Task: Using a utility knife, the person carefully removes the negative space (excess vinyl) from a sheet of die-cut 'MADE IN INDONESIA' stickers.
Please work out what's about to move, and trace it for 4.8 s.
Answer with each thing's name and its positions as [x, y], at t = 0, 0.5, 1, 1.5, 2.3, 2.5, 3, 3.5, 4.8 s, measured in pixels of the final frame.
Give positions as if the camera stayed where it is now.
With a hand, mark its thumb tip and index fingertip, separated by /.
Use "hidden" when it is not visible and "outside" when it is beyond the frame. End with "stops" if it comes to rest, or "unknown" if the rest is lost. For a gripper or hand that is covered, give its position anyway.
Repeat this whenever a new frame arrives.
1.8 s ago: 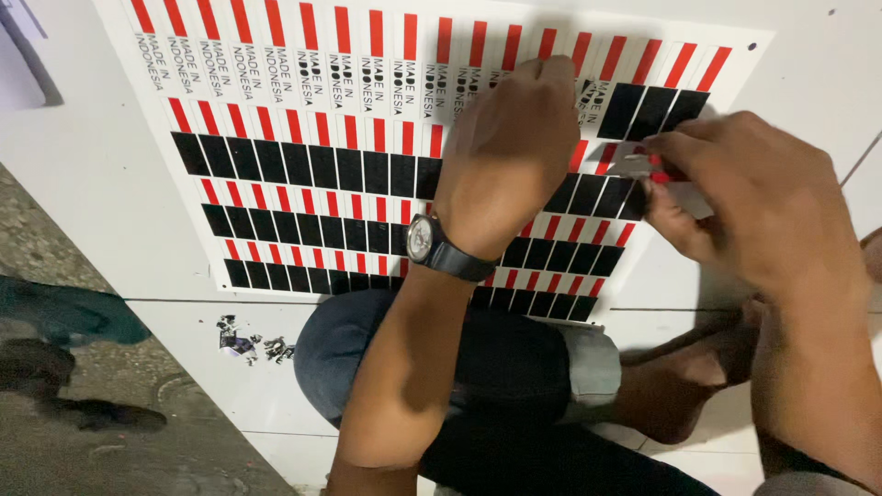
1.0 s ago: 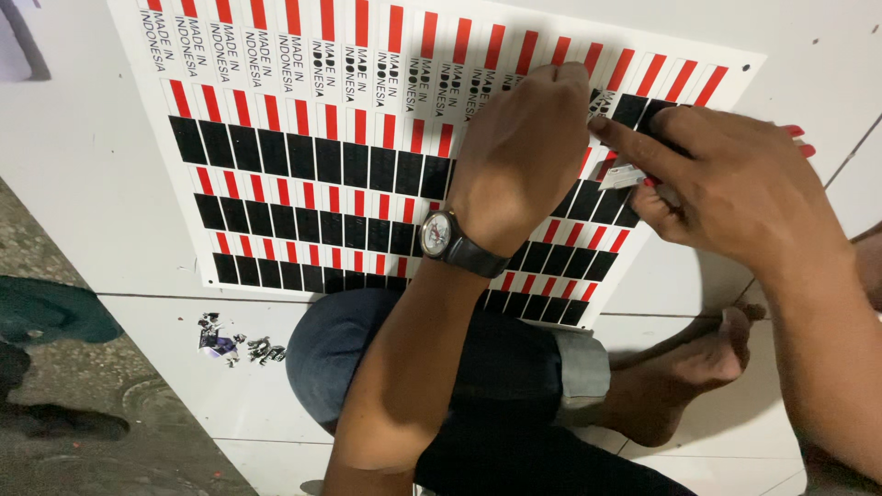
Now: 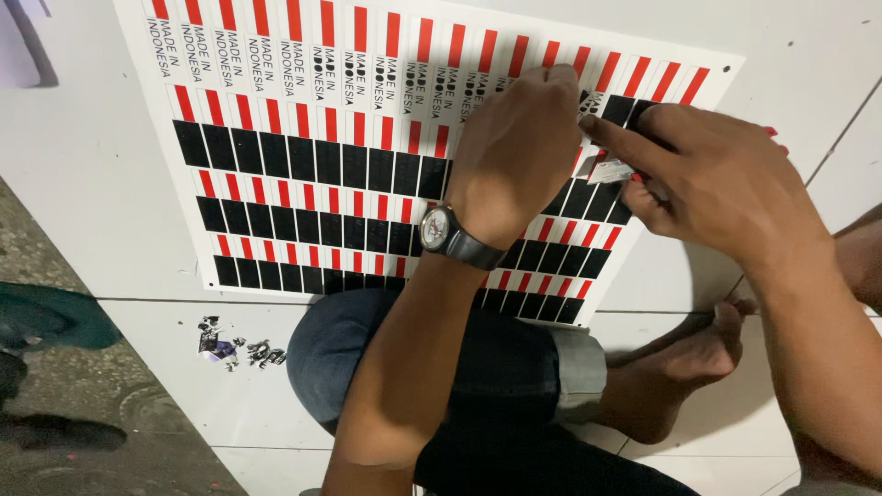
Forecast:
red utility knife: [645, 171] [662, 152] [634, 166] [620, 164] [621, 163] [621, 163] [623, 163] [625, 161] [630, 154]
left hand: [554, 118]/[564, 118] [544, 116]/[559, 123] [571, 104]/[564, 111] [574, 99]/[566, 113] [571, 97]/[564, 114] [573, 93]/[567, 111] [569, 101]/[567, 108] [562, 108]/[562, 112] [559, 108]/[558, 110]
right hand: [639, 166]/[597, 129] [646, 158]/[677, 89] [620, 163]/[648, 119] [612, 160]/[635, 119] [613, 162]/[632, 117] [614, 161]/[633, 117] [613, 162]/[631, 118] [613, 161]/[634, 117] [612, 157]/[645, 116]

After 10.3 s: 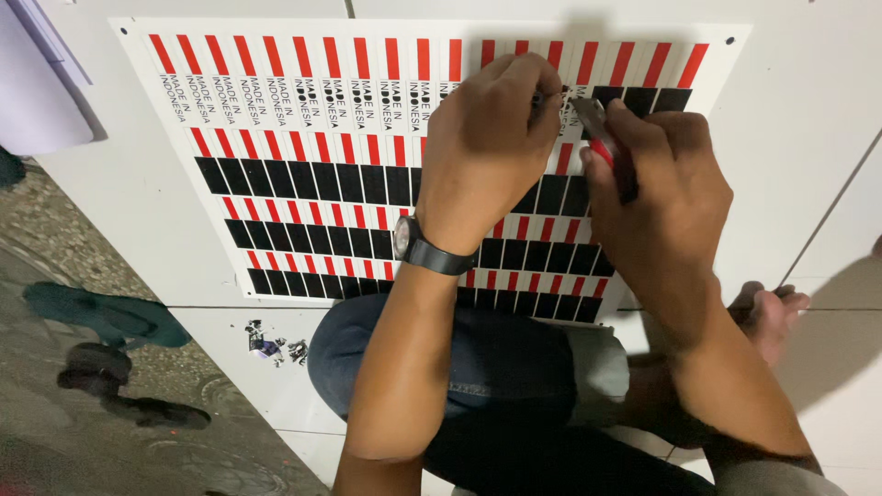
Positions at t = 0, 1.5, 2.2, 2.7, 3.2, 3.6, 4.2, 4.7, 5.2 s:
red utility knife: [606, 149] [605, 146] [602, 147] [604, 147] [600, 147] [623, 155] [580, 165] [574, 163] [574, 161]
left hand: [546, 99]/[547, 105] [548, 95]/[549, 103] [548, 94]/[545, 105] [550, 92]/[547, 105] [547, 93]/[544, 106] [544, 89]/[545, 105] [535, 95]/[539, 99] [546, 106]/[542, 90] [540, 120]/[537, 98]
right hand: [594, 150]/[618, 105] [592, 148]/[617, 103] [592, 149]/[613, 106] [594, 149]/[616, 105] [591, 149]/[612, 106] [610, 161]/[636, 121] [572, 156]/[586, 143] [559, 152]/[579, 140] [560, 149]/[577, 137]

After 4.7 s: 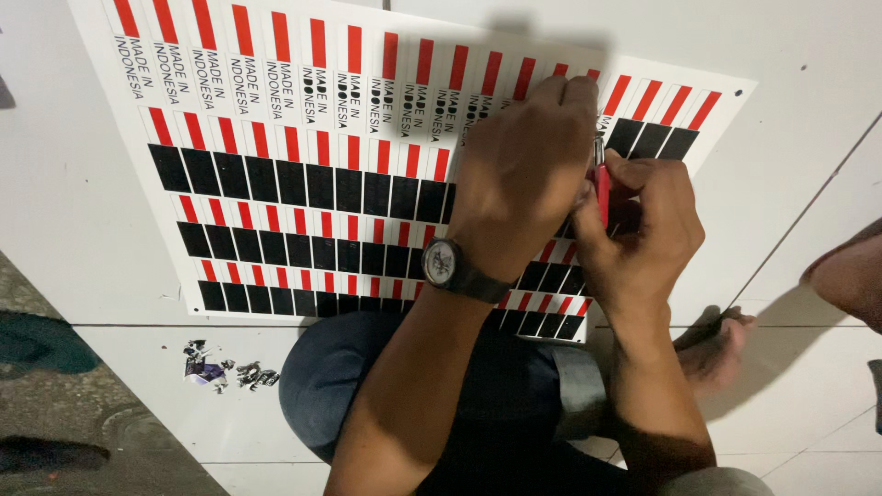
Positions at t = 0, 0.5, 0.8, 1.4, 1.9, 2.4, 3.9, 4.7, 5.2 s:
red utility knife: [602, 190] [602, 188] [604, 188] [647, 172] [637, 174] [643, 174] [649, 178] [639, 170] [652, 166]
left hand: [580, 130]/[579, 114] [570, 144]/[576, 122] [574, 130]/[576, 120] [580, 120]/[575, 128] [583, 110]/[588, 120] [596, 116]/[599, 122] [616, 125]/[623, 131] [587, 129]/[603, 125] [573, 124]/[580, 119]
right hand: [587, 177]/[610, 168] [588, 174]/[609, 164] [587, 175]/[609, 169] [642, 162]/[666, 135] [624, 170]/[639, 142] [626, 168]/[643, 141] [634, 175]/[654, 152] [624, 166]/[648, 150] [647, 153]/[672, 130]

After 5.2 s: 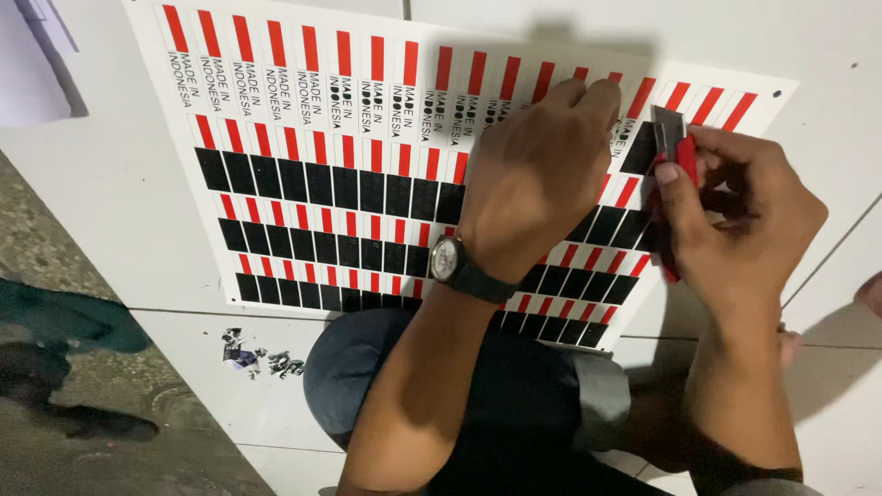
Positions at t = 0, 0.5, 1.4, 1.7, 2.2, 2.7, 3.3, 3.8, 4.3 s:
red utility knife: [678, 172] [714, 136] hidden hidden [714, 133] [718, 133] [716, 170] [670, 158] [672, 156]
left hand: [592, 130]/[599, 125] [573, 128]/[591, 119] [571, 138]/[590, 132] [574, 135]/[595, 128] [566, 137]/[592, 127] [568, 133]/[587, 125] [580, 123]/[584, 133] [571, 137]/[587, 116] [568, 141]/[585, 136]
right hand: [673, 159]/[700, 136] [715, 124]/[744, 97] [637, 103]/[618, 105] [637, 105]/[624, 105] [697, 80]/[684, 88] [699, 157]/[753, 141] [694, 188]/[740, 161] [661, 171]/[693, 145] [665, 174]/[699, 144]

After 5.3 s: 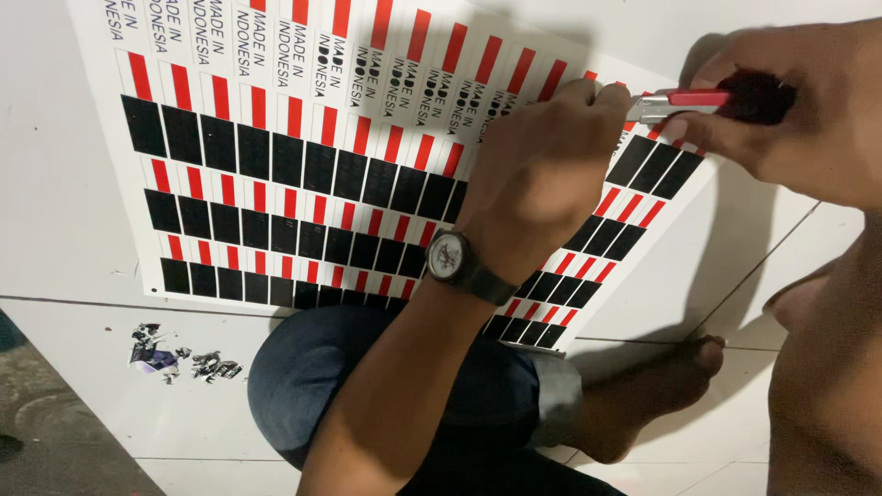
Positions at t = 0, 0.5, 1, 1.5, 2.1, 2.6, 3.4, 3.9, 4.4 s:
red utility knife: [710, 101] [700, 105] [764, 40] [781, 48] stops
left hand: [567, 137]/[598, 139] [563, 142]/[595, 139] [549, 147]/[590, 146] [588, 133]/[605, 131] [576, 136]/[598, 137] stops
right hand: [652, 123]/[699, 125] [655, 122]/[698, 108] [741, 67]/[772, 14] [657, 131]/[650, 107] [637, 150]/[629, 126] [638, 151]/[627, 127] [634, 155]/[626, 123] [633, 163]/[625, 129] [637, 162]/[625, 134]

